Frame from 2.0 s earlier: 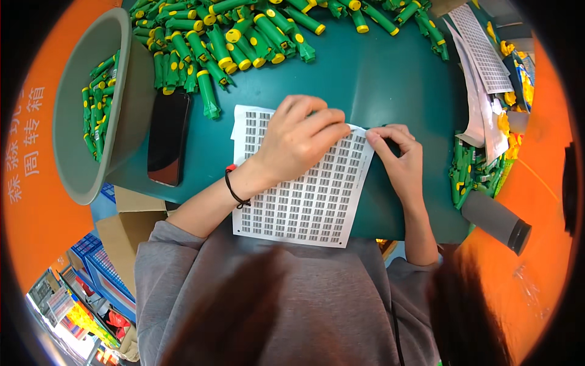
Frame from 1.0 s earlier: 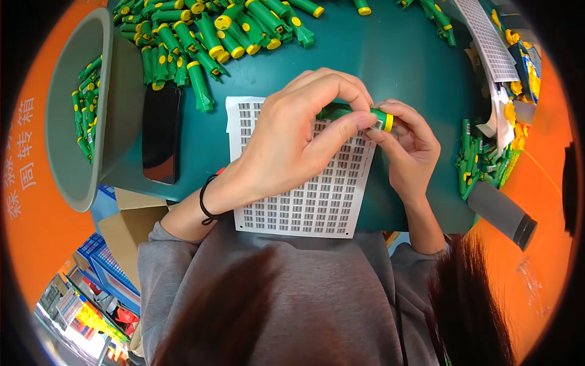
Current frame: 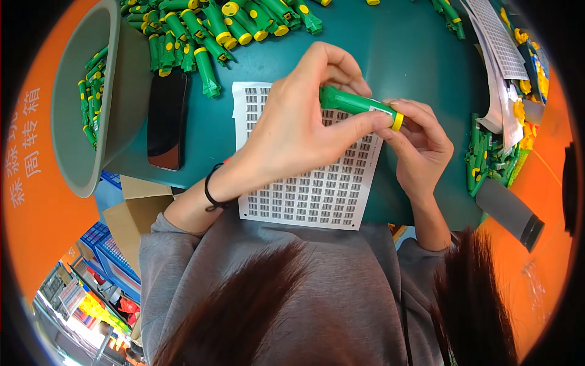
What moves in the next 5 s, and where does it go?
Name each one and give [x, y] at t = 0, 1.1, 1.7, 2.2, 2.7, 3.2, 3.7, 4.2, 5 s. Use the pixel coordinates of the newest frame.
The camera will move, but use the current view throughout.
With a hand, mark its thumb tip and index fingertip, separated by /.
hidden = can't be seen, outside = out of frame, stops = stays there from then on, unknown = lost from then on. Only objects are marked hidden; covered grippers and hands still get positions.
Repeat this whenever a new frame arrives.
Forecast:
green toy tube with yellow cap: outside outside outside [378, 65] [364, 104] [359, 108] [56, 113] hidden hidden
left hand: [372, 112]/[362, 103] [220, 81]/[216, 53] [331, 110]/[332, 101] [349, 97]/[346, 84] [368, 108]/[368, 99] [375, 95]/[372, 87] [64, 81]/[58, 73] [312, 111]/[319, 100] [329, 101]/[288, 31]
right hand: [378, 132]/[391, 100] [381, 104]/[381, 102] [374, 15]/[386, 10] [396, 95]/[404, 70] [379, 129]/[389, 97] [379, 130]/[386, 98] [372, 105]/[373, 88] [371, 101]/[372, 99] [346, 72]/[339, 53]

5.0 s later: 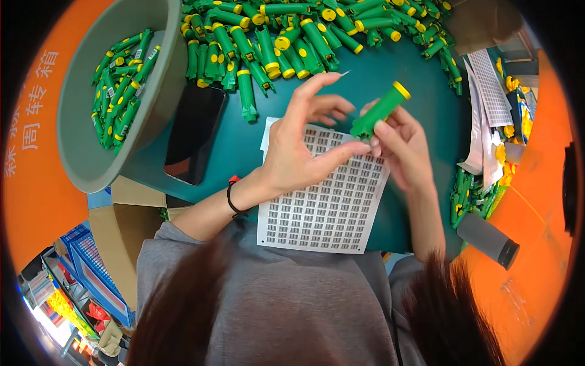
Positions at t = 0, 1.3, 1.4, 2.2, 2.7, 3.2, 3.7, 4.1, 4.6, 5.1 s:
green toy tube with yellow cap: [380, 110] [374, 158] [373, 164] hidden hidden hidden hidden hidden hidden hidden
green toy tube with yellow cap: hidden hidden hidden hidden hidden [396, 53] [373, 142] [370, 150] [368, 151] [107, 71]
left hand: [360, 146]/[340, 81] [389, 156]/[391, 143] [388, 152]/[385, 140] [306, 124]/[308, 107] [326, 150]/[333, 138] [318, 132]/[318, 125] [375, 152]/[376, 140] [373, 153]/[372, 144] [377, 152]/[373, 144] [112, 69]/[116, 52]
right hand: [373, 123]/[365, 103] [384, 176]/[395, 148] [382, 178]/[393, 150] [379, 147]/[380, 141] [379, 144]/[380, 141] [406, 68]/[416, 56] [384, 162]/[396, 137] [384, 169]/[395, 143] [384, 169]/[393, 145] [382, 145]/[385, 128]

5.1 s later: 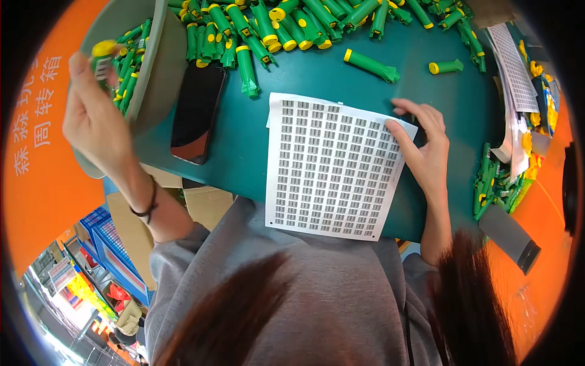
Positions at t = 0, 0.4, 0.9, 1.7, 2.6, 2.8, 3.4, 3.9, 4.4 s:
green toy tube with yellow cap: [371, 66] [371, 66] [370, 65] [375, 137] [382, 134] [373, 142] [353, 189] [356, 189] [358, 195]
left hand: [107, 61]/[111, 46] [319, 119]/[328, 105] [317, 120]/[329, 109] [378, 134]/[380, 125] [389, 138]/[386, 127] [393, 143]/[384, 150] [357, 204]/[361, 192] [358, 204]/[359, 188] [354, 212]/[358, 192]
right hand: [397, 122]/[400, 104] [391, 119]/[392, 116] [372, 59]/[378, 40] [391, 157]/[403, 126] [391, 160]/[408, 131] [386, 163]/[399, 134] [392, 164]/[327, 127] [400, 99]/[328, 92] [383, 106]/[313, 111]

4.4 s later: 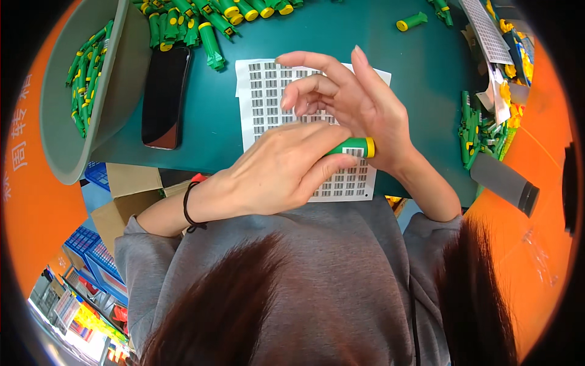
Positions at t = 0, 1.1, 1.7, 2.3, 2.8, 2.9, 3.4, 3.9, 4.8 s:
green toy tube with yellow cap: [343, 147] [341, 143] [345, 135] hidden hidden hidden hidden hidden hidden
green toy tube with yellow cap: [411, 21] [411, 21] [411, 21] [427, 27] [347, 77] [344, 85] [340, 84] [340, 85] [51, 70]
left hand: [341, 169]/[341, 146] [338, 164]/[344, 120] [330, 154]/[340, 126] [272, 71]/[276, 55] [274, 71]/[269, 63] [277, 61]/[271, 54] [339, 86]/[336, 76] [344, 87]/[339, 76] [48, 84]/[54, 71]
right hand: [352, 47]/[280, 69] [348, 166]/[334, 121] [348, 107]/[289, 69] [418, 35]/[414, 20] [361, 91]/[366, 71] [359, 96]/[369, 73] [361, 105]/[371, 74] [358, 106]/[368, 73] [364, 76]/[366, 57]

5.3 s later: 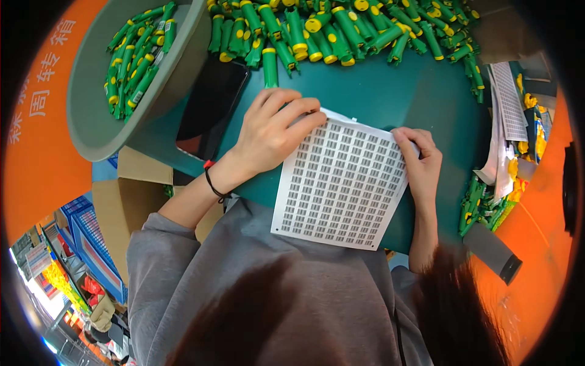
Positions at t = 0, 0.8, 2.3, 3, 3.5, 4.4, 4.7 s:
green toy tube with yellow cap: hidden [399, 60] [388, 157] [381, 137] hidden hidden hidden
green toy tube with yellow cap: hidden [394, 62] [394, 62] [394, 62] [394, 62] [402, 123] [404, 138]
left hand: [309, 125]/[320, 114] [315, 122]/[320, 111] [395, 155]/[389, 147] [393, 118]/[385, 144] [300, 121]/[309, 108] [330, 120]/[328, 111] [373, 136]/[373, 125]
right hand: [397, 137]/[396, 133] [424, 70]/[418, 49] [394, 172]/[405, 146] [398, 165]/[407, 133] [397, 137]/[396, 131] [425, 117]/[420, 106] [401, 160]/[410, 133]

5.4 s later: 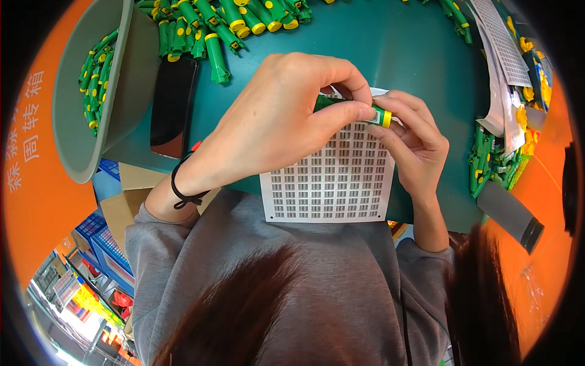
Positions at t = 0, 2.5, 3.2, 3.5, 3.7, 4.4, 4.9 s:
white barcode sticker sheet: [327, 157] [328, 153] [322, 150] [322, 145] [320, 140] stops
left hand: [361, 113]/[357, 103] [269, 115]/[260, 91] [266, 110]/[270, 87] [277, 84]/[271, 82] [285, 78]/[279, 60] [312, 95]/[320, 64] [314, 95]/[320, 64]
right hand: [373, 130]/[375, 97] [388, 119]/[390, 95] [397, 122]/[400, 100] [390, 107]/[392, 105] [389, 98]/[395, 98] [356, 96]/[360, 71] [355, 93]/[353, 71]

